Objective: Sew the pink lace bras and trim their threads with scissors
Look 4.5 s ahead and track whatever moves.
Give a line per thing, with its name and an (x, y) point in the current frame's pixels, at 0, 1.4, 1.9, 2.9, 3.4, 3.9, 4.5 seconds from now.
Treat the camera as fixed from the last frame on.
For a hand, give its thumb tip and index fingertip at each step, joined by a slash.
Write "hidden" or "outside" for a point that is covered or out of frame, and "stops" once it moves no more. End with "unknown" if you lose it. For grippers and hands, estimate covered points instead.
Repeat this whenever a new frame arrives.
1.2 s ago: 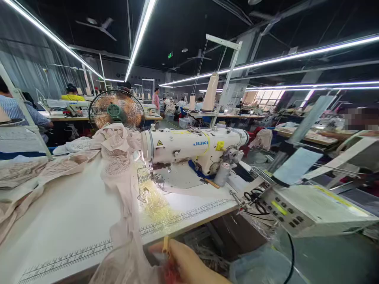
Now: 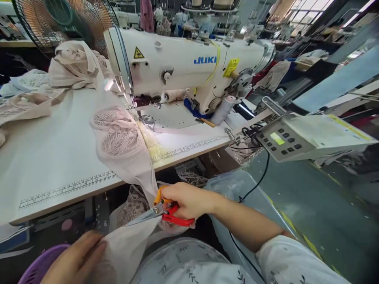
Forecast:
red and orange handled scissors: (163, 209) (144, 198) (139, 205) (175, 233) (169, 234) (177, 207) hidden
pink lace bra: (127, 248) (157, 235) (154, 239) (151, 237) (147, 237) (157, 237) (164, 224)
left hand: (108, 249)/(108, 243) (153, 215)/(143, 224) (152, 214)/(150, 212) (148, 210)/(143, 225) (143, 212)/(138, 225) (151, 216)/(148, 212) (152, 222)/(152, 210)
right hand: (172, 215)/(165, 212) (157, 205)/(167, 199) (151, 213)/(161, 201) (171, 249)/(183, 239) (162, 247)/(174, 241) (163, 223)/(174, 215) unknown

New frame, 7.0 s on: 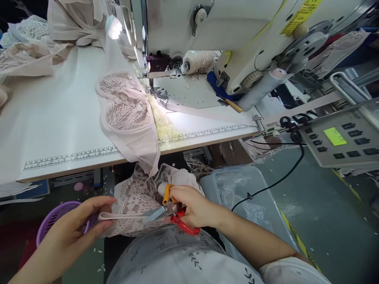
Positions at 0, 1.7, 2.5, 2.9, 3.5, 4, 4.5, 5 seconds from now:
red and orange handled scissors: (169, 208) (163, 203) (165, 207) (170, 205) (167, 215) (163, 227) (168, 223) (170, 214)
pink lace bra: (136, 211) (131, 211) (129, 209) (130, 207) (131, 211) (130, 207) (138, 199) (136, 197)
left hand: (108, 221)/(111, 204) (105, 218)/(107, 221) (95, 230)/(103, 231) (99, 232)/(104, 227) (90, 235)/(97, 236) (91, 231)/(99, 236) (113, 226)/(120, 219) (107, 231)/(114, 228)
right hand: (167, 222)/(179, 208) (167, 212)/(178, 205) (161, 213)/(165, 208) (163, 214)/(167, 209) (167, 208)/(163, 214) (172, 208)/(158, 212) (171, 204)/(161, 206) (169, 199)/(162, 202)

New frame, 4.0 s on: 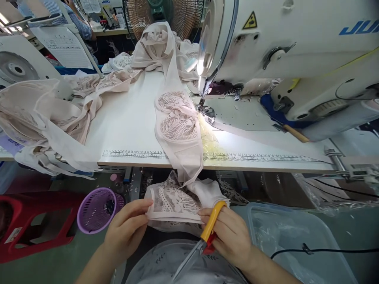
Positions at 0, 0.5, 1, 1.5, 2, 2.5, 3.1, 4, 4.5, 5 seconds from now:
red and orange handled scissors: (204, 239) (212, 237) (214, 228) (210, 226) (203, 217) (202, 211) (210, 227) (198, 258) (224, 278) (222, 268)
pink lace bra: (175, 207) (183, 202) (179, 200) (176, 197) (176, 196) (183, 202) (180, 232) (179, 236) (183, 245) (181, 242)
left hand: (144, 216)/(152, 222) (160, 218)/(166, 215) (154, 221)/(159, 221) (146, 213)/(154, 216) (157, 212)/(161, 211) (182, 212)/(182, 216) (165, 223)/(164, 233) (164, 260)/(156, 274) unknown
right hand: (213, 223)/(200, 222) (215, 219)/(206, 217) (212, 213)/(207, 213) (210, 209)/(204, 209) (208, 207)/(201, 210) (205, 219)/(221, 220) (202, 242)/(219, 233) (214, 264)/(218, 258) outside (233, 278)/(233, 272)

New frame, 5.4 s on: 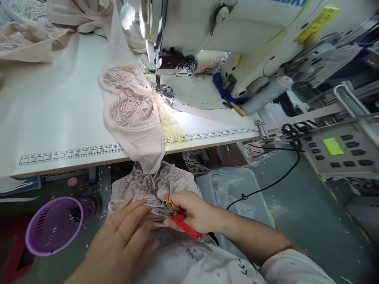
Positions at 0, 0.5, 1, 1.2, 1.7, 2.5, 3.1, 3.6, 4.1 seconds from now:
red and orange handled scissors: (174, 212) (178, 211) (178, 211) (178, 213) (172, 220) (188, 219) (192, 227) (192, 225) (188, 224)
pink lace bra: (153, 215) (159, 204) (160, 204) (161, 203) (159, 203) (147, 222) (147, 233) (148, 242) (161, 225)
left hand: (150, 234)/(152, 225) (156, 217)/(163, 218) (161, 214)/(167, 217) (160, 214)/(164, 218) (163, 212)/(164, 217) (115, 234)/(119, 240) (124, 237)/(118, 243) (134, 243)/(130, 229) (147, 209)/(148, 200)
right hand: (164, 226)/(180, 213) (174, 220)/(188, 213) (174, 218)/(191, 209) (173, 218)/(189, 213) (172, 211)/(179, 215) (176, 222)/(189, 222) (176, 237)/(188, 233) (180, 235)/(186, 233) (178, 244)/(187, 232)

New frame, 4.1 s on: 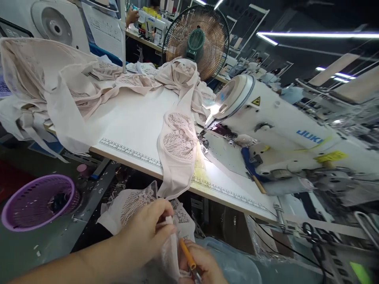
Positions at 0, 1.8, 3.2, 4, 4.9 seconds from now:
red and orange handled scissors: (193, 267) (136, 240) (179, 243) (179, 219) (228, 185)
pink lace bra: (172, 248) (108, 240) (123, 231) (141, 215) (138, 219)
left hand: (169, 224)/(172, 217) (83, 215)/(82, 213) unknown
right hand: (180, 281)/(188, 276) (150, 249)/(162, 252) (181, 243)/(188, 247) (184, 218)/(188, 221) (231, 194)/(230, 191)

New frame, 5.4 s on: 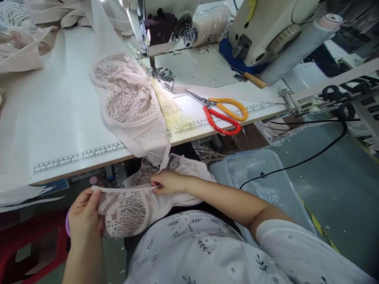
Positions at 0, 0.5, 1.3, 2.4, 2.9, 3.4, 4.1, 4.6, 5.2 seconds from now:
pink lace bra: (144, 207) (145, 204) (132, 227) (102, 162) (93, 159) hidden (56, 141) (55, 137) (38, 124)
left hand: (104, 188)/(97, 190) (100, 193)/(92, 195) (71, 236)/(72, 236) unknown
right hand: (155, 192)/(155, 188) (181, 174)/(181, 175) (201, 181)/(200, 177) (190, 113)/(189, 113) (189, 107)/(187, 110) (103, 30)/(100, 38) (163, 116)/(150, 119) (156, 127)/(154, 126) (123, 138)/(119, 118)

